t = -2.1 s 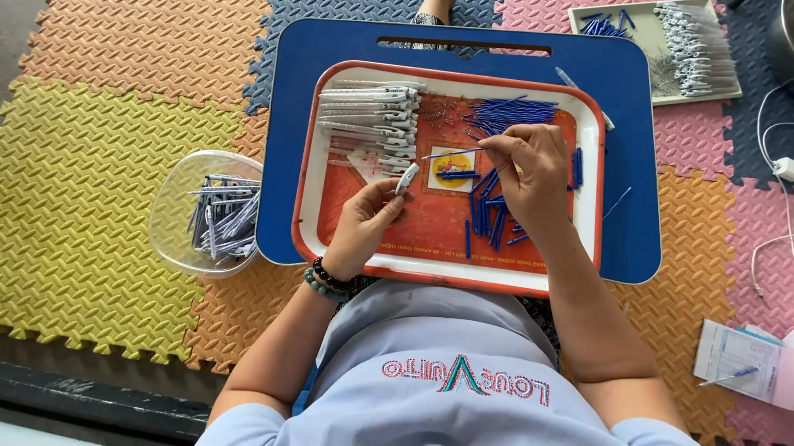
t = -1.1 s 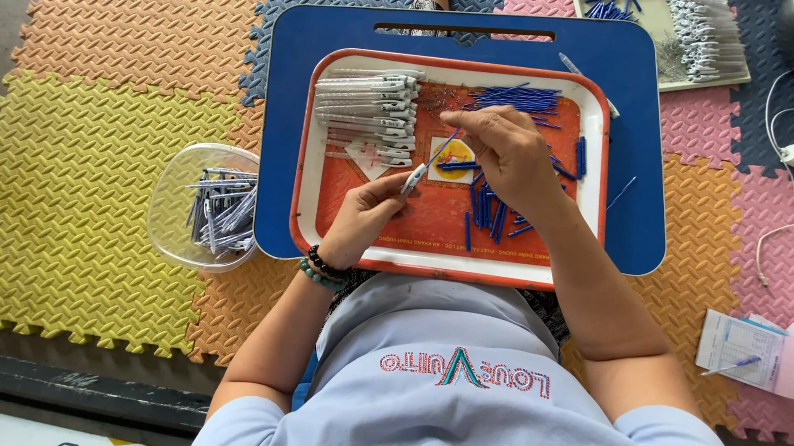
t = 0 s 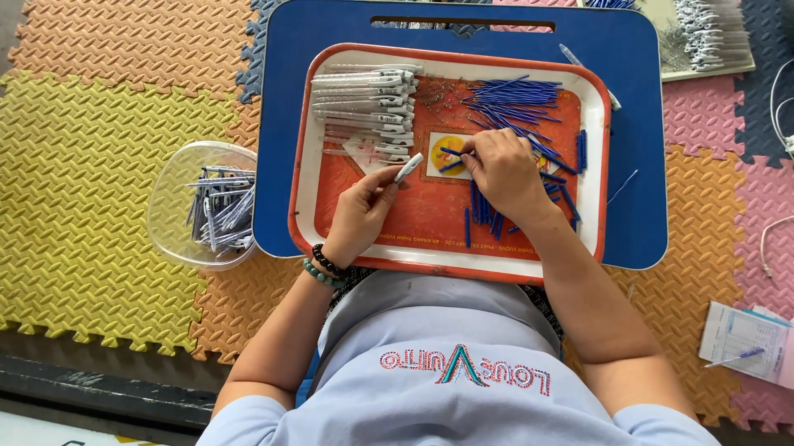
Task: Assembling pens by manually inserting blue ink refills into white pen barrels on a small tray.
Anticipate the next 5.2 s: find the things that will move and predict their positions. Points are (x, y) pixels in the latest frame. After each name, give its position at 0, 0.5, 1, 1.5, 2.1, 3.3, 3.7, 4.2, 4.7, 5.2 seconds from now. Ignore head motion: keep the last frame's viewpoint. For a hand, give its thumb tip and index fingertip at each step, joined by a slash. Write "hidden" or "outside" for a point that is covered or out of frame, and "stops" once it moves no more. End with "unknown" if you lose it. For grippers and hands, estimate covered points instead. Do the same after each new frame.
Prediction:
white pen barrel: (402, 175) (406, 177) (414, 183) (417, 184) (416, 188) hidden hidden hidden hidden hidden
white pen barrel: hidden hidden (378, 157) (378, 157) (378, 157) (378, 160) (413, 161) (415, 166) (401, 159) (407, 159)
blue pen plunger: (457, 154) (445, 159) (447, 164) (443, 172) hidden hidden hidden hidden hidden hidden
left hand: (394, 187)/(404, 167) (398, 189)/(411, 171) (403, 194)/(414, 185) (405, 195)/(412, 186) (404, 198)/(412, 191) (367, 159)/(369, 149) (397, 169)/(405, 160) (394, 172)/(404, 165) (385, 166)/(399, 158) (386, 169)/(398, 161)
right hand: (461, 156)/(467, 152) (453, 156)/(451, 153) (455, 154)/(457, 149) (441, 167)/(443, 162) (438, 174)/(439, 170) (429, 156)/(435, 150) (451, 150)/(450, 147) (445, 154)/(444, 150) (509, 129)/(506, 121) (507, 133)/(514, 128)

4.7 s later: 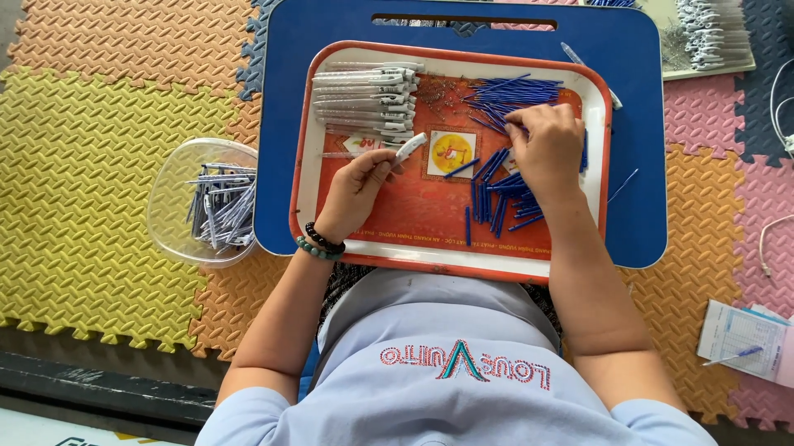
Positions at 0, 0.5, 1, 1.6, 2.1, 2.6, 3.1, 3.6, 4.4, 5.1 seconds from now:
white pen barrel: (402, 155) (408, 155) (409, 154) (413, 159) (412, 157) (393, 139) (405, 162) (413, 158) (415, 160) (418, 164)
thin blue ink refill: hidden (503, 121) (466, 134) (451, 139) (441, 144) hidden hidden hidden hidden hidden
blue pen plunger: (462, 167) (462, 167) (462, 167) (462, 167) (462, 167) (458, 140) (444, 141) (450, 138) (454, 142) (448, 151)
left hand: (386, 162)/(400, 154) (387, 164)/(399, 156) (386, 166)/(399, 157) (391, 167)/(402, 160) (391, 170)/(403, 158) (380, 155)/(390, 145) (395, 170)/(407, 159) stops
right hand: (510, 125)/(508, 117) (508, 130)/(515, 125) (476, 131)/(474, 134) (461, 130)/(450, 121) (471, 129)/(479, 84) (460, 143)/(460, 140) (441, 141)/(436, 141) (461, 135)/(459, 135) (466, 137)/(464, 130) (449, 148)/(448, 144)

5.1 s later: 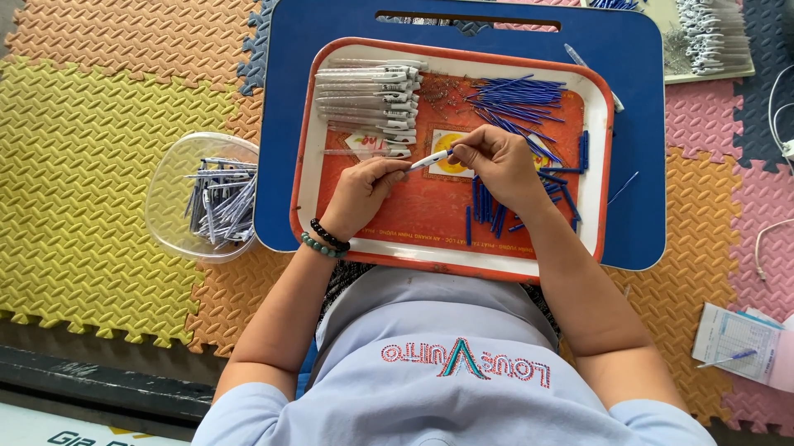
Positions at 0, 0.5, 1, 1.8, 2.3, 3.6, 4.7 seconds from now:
white pen barrel: (421, 164) (420, 165) (279, 124) hidden hidden hidden hidden
white pen barrel: (372, 152) (372, 152) (372, 152) (382, 148) (425, 154) (416, 145) (411, 143)
thin blue ink refill: hidden hidden hidden hidden hidden (494, 122) (435, 122)
left hand: (401, 171)/(410, 164) (401, 171)/(410, 164) (264, 143)/(269, 135) (366, 153)/(373, 146) (404, 161)/(413, 153) (395, 155)/(405, 146) (394, 154)/(406, 144)
right hand: (452, 148)/(451, 144) (445, 152)/(445, 156) (443, 142)/(437, 131) (460, 140)/(463, 139) (458, 140)/(461, 138) (495, 122)/(493, 125) (497, 163)/(495, 154)

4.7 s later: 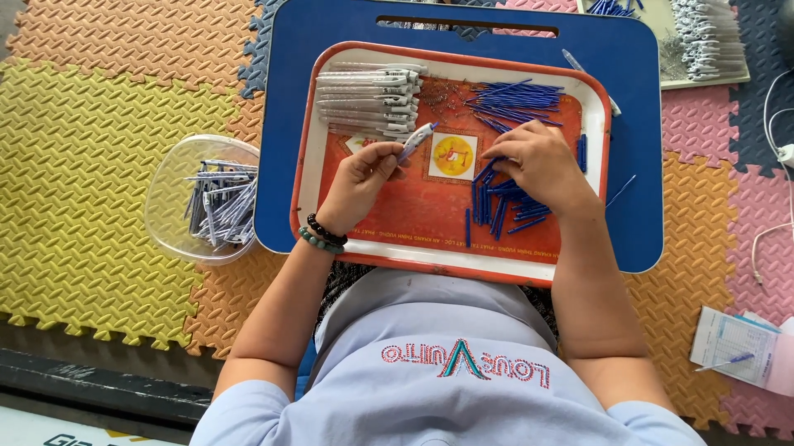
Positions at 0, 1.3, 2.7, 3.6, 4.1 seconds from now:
white pen barrel: (409, 146) (421, 155) (429, 163) (323, 119) hidden
blue pen plunger: (488, 167) (464, 137) (457, 153) hidden hidden
left hand: (392, 158)/(404, 148) (404, 168)/(412, 158) (405, 173)/(416, 167) (303, 140)/(313, 128) (274, 126)/(276, 117)
right hand: (494, 167)/(493, 158) (476, 137)/(471, 135) (455, 154)/(454, 149) (439, 155)/(444, 150) (442, 157)/(448, 153)

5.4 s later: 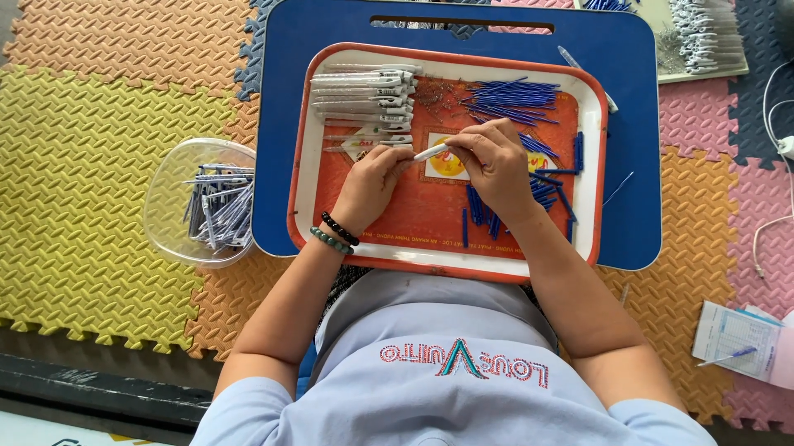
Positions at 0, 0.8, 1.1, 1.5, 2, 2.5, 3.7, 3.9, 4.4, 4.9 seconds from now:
white pen barrel: (422, 156) (393, 139) (392, 146) (413, 149) (424, 162) (402, 137) (423, 159) (424, 161) stops
thin blue ink refill: hidden (500, 131) (501, 127) (467, 129) (461, 144) hidden hidden hidden hidden hidden
blue pen plunger: hidden (485, 164) (485, 164) (485, 164) (485, 164) (483, 165) (462, 141) (461, 145) (455, 151) hidden
left hand: (408, 163)/(414, 155) (384, 147)/(394, 137) (386, 146)/(394, 133) (403, 163)/(408, 149) (409, 168)/(417, 159) (394, 150)/(404, 137) (406, 168)/(417, 157) (406, 169)/(417, 158) (409, 168)/(418, 159) (407, 176)/(419, 167)
right hand: (449, 145)/(448, 140) (509, 137)/(513, 135) (507, 134)/(513, 132) (485, 128)/(479, 130) (478, 131)/(476, 133) (486, 165)/(487, 155) (473, 136)/(475, 128) (470, 138)/(470, 131) (456, 146)/(455, 140) (449, 154)/(448, 148)

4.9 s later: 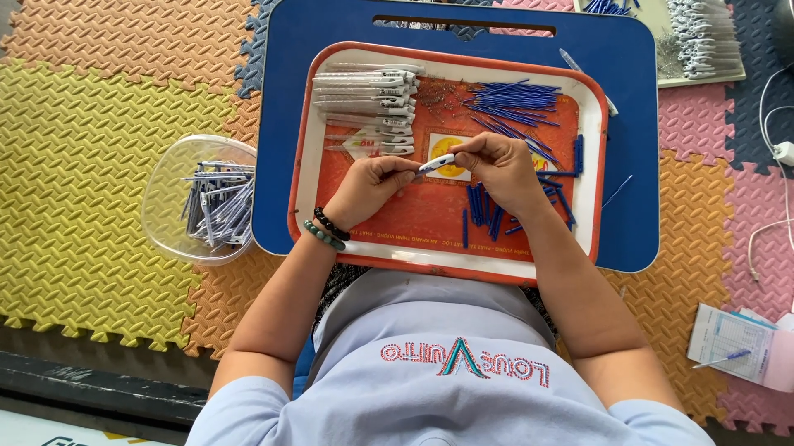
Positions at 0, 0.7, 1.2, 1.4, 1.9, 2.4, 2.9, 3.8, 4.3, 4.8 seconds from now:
white pen barrel: (428, 166) (428, 164) (223, 141) hidden hidden hidden hidden hidden hidden hidden
white pen barrel: hidden hidden (377, 145) (377, 145) (380, 146) (416, 147) (420, 152) (414, 145) (414, 147) (419, 152)
thin blue ink refill: hidden hidden hidden hidden hidden hidden hidden (492, 127) (494, 130) (464, 142)
left hand: (409, 176)/(421, 167) (412, 174)/(421, 165) (219, 157)/(217, 146) (203, 171)/(203, 161) (369, 155)/(374, 142) (402, 157)/(409, 147) (401, 162)/(412, 153) (397, 157)/(409, 147) (398, 157)/(406, 149) (399, 159)/(409, 153)
right hand: (452, 154)/(451, 148) (453, 150)/(450, 147) (503, 115)/(500, 114) (496, 115)/(492, 114) (483, 116)/(485, 116) (465, 133)/(466, 126) (458, 142)/(458, 140) (494, 127)/(492, 123) (504, 135)/(510, 132) (467, 139)/(470, 140)

